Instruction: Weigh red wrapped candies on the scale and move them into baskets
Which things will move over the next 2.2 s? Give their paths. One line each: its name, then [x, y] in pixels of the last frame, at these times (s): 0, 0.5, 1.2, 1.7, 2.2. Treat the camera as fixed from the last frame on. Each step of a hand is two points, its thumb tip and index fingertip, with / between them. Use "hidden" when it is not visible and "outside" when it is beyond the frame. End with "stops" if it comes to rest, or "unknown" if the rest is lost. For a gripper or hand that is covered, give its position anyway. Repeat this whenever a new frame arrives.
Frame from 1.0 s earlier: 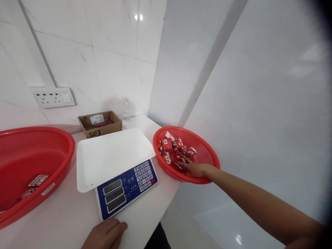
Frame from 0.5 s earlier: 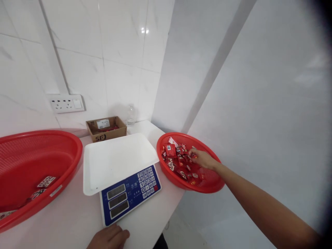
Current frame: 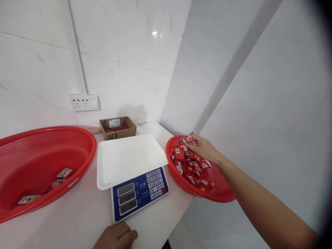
handful of red wrapped candies: [190, 142] [140, 157] [141, 156] [140, 159] [135, 160]
right hand: [188, 145]/[187, 143] [143, 161]/[138, 158] [142, 151]/[141, 144] [146, 149]/[140, 145] [126, 182]/[122, 164]

